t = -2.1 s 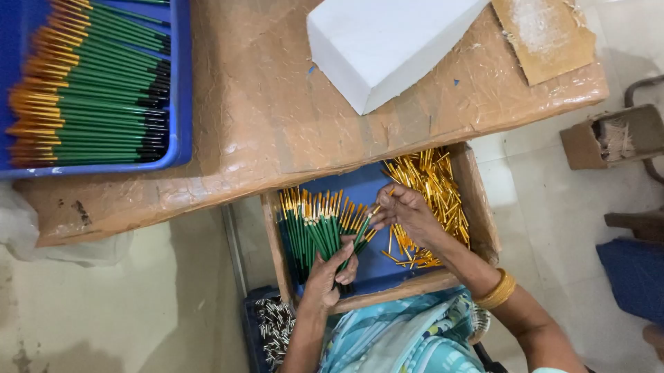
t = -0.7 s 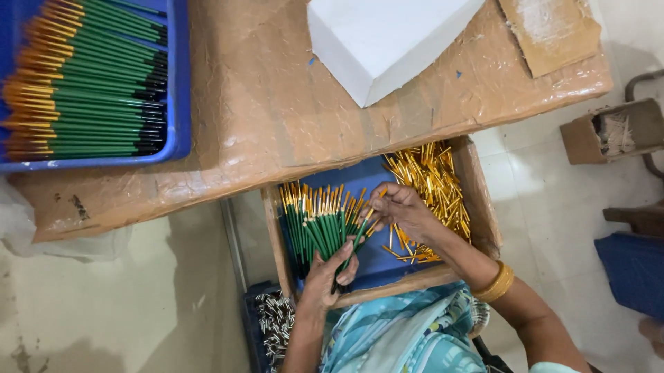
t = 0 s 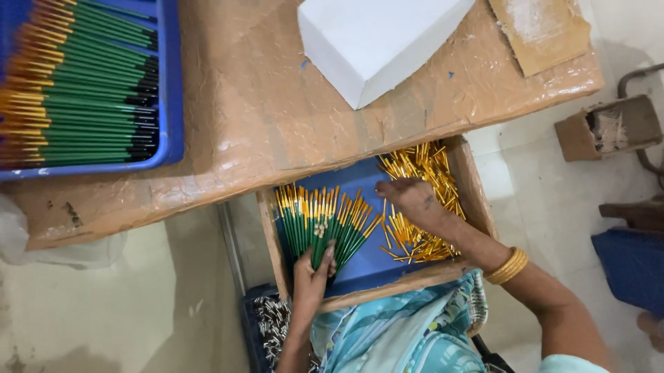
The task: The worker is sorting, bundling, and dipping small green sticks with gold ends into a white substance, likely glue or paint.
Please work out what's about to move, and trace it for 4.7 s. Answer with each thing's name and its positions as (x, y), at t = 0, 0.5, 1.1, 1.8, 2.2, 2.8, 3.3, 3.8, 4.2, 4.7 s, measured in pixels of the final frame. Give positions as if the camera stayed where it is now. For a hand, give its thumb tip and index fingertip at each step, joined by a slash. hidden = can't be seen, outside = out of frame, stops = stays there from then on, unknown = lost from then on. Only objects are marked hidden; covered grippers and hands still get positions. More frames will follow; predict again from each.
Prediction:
small bunch of green brush handles: (321, 247) (326, 238) (312, 248) (328, 237) (337, 252) (317, 243) (330, 236) (321, 248) (324, 239) (338, 249)
left hand: (332, 251)/(335, 243) (350, 243)/(356, 235) (325, 252)/(329, 249) (350, 244)/(353, 235) (332, 261)/(324, 243) (338, 244)/(335, 230) (352, 242)/(357, 233) (333, 254)/(335, 247) (344, 246)/(348, 234) (340, 256)/(336, 243)
right hand: (382, 194)/(382, 188) (379, 197)/(378, 201) (384, 170)/(386, 167) (375, 193)/(374, 200) (379, 208)/(379, 212) (387, 168)/(393, 168) (378, 196)/(376, 201) (377, 188)/(368, 174) (370, 198)/(366, 201) (369, 215)/(370, 220)

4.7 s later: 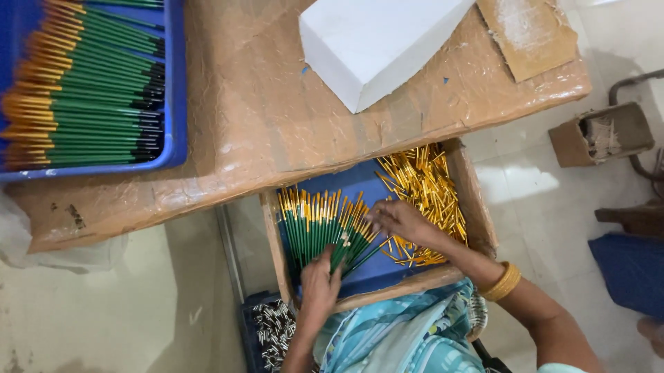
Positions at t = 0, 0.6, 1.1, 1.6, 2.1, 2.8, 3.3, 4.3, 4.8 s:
small bunch of green brush handles: (338, 252) (324, 242) (330, 235) (339, 238) (322, 243) (333, 242) (319, 243) (336, 236) (329, 245)
left hand: (340, 259)/(336, 246) (340, 248)/(340, 236) (348, 239)/(354, 232) (358, 243)/(359, 235) (334, 251)/(335, 245) (351, 247)/(353, 238) (330, 248)/(334, 242) (354, 246)/(365, 241) (331, 252)/(330, 242)
right hand: (369, 218)/(370, 223) (386, 178)/(380, 173) (381, 187)/(378, 185) (376, 198)/(375, 203) (384, 189)/(376, 183) (366, 207)/(367, 214) (385, 175)/(391, 180) (385, 200)/(384, 206) (384, 182)/(379, 178)

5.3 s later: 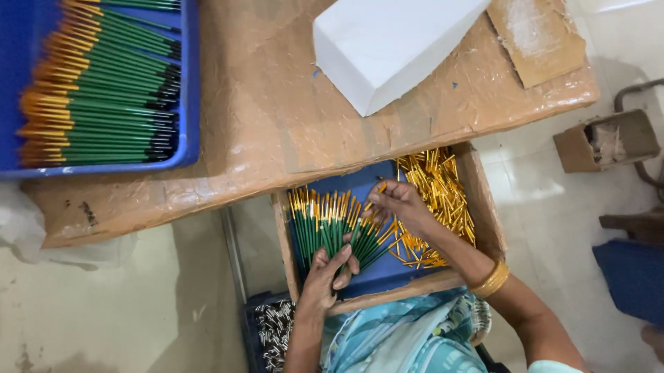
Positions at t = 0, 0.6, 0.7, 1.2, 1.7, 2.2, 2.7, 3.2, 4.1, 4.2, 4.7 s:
small bunch of green brush handles: (332, 240) (329, 251) (323, 250) (333, 244) (331, 250) (330, 241) (340, 253) (323, 253) (315, 257) (317, 248) (363, 238)
gold brush tip: hidden hidden hidden hidden hidden (374, 198) (371, 214) hidden hidden hidden hidden
left hand: (347, 248)/(354, 239) (331, 255)/(330, 246) (333, 257)/(337, 249) (349, 251)/(358, 242) (327, 259)/(329, 250) (343, 253)/(348, 239) (354, 254)/(355, 241) (331, 259)/(334, 245) (318, 258)/(317, 242) (323, 259)/(322, 245) (353, 252)/(362, 243)
right hand: (373, 196)/(369, 199) (380, 198)/(382, 193) (381, 191)/(385, 181) (378, 203)/(374, 210) (384, 194)/(386, 198) (372, 204)/(373, 204) (368, 215)/(371, 218) (386, 178)/(385, 174) (388, 173)/(400, 180) (402, 175)/(401, 173) (388, 197)/(383, 201)

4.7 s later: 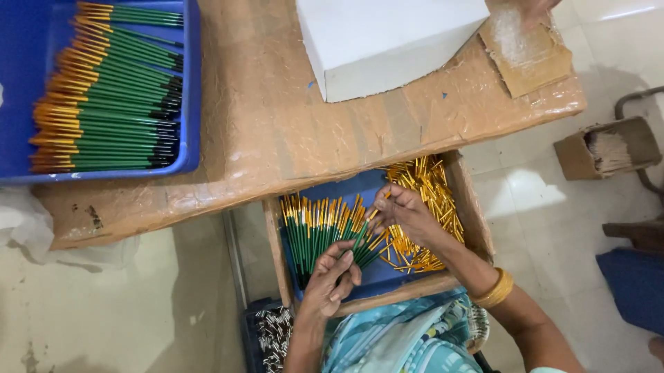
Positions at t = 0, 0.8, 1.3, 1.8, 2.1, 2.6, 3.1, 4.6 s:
left hand: (347, 254)/(357, 245) (351, 257)/(356, 248) (339, 250)/(339, 238) outside/(502, 353) (479, 146)/(497, 81) outside outside (141, 48)/outside
right hand: (382, 199)/(378, 204) (399, 258)/(391, 249) (374, 207)/(352, 193) (358, 139)/(345, 110) outside outside outside outside

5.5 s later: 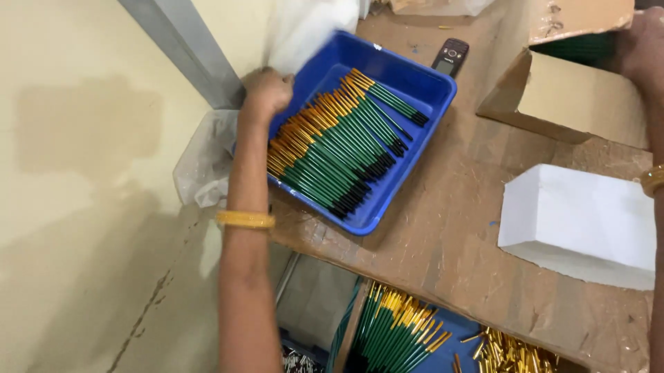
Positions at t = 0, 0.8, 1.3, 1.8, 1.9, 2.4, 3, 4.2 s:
translucent plastic bag: (306, 36) (355, 45) stops
large bundle of green brush handles: hidden hidden hidden outside outside (579, 254) (513, 224) (440, 279)
left hand: (286, 74)/(273, 80) (488, 244)/(498, 198) (547, 333)/(533, 246) outside outside outside/(615, 249) (582, 293)/(540, 200) (477, 286)/(453, 247)

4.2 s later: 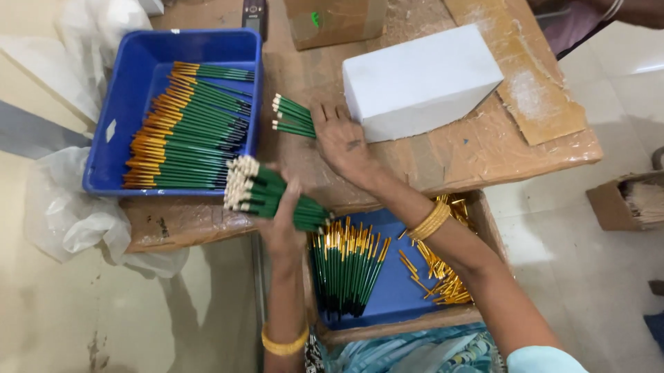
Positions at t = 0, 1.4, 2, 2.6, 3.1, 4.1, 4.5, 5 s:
large bundle of green brush handles: (275, 199) (405, 264) (407, 274) (412, 271) (412, 275) (417, 274) (423, 270) (411, 287)
handful of green brush handles: (299, 118) (313, 136) stops
left hand: (301, 187)/(274, 170) (411, 278)/(407, 264) (410, 290)/(406, 273) (412, 295)/(408, 268) (410, 297)/(409, 270) (411, 302)/(407, 262) (413, 291)/(411, 257) (401, 279)/(411, 264)
right hand: (308, 145)/(317, 105) (413, 262)/(408, 261) (411, 277)/(410, 273) (413, 276)/(410, 265) (409, 284)/(409, 273) (412, 281)/(409, 271) (417, 281)/(416, 271) (425, 304)/(413, 275)

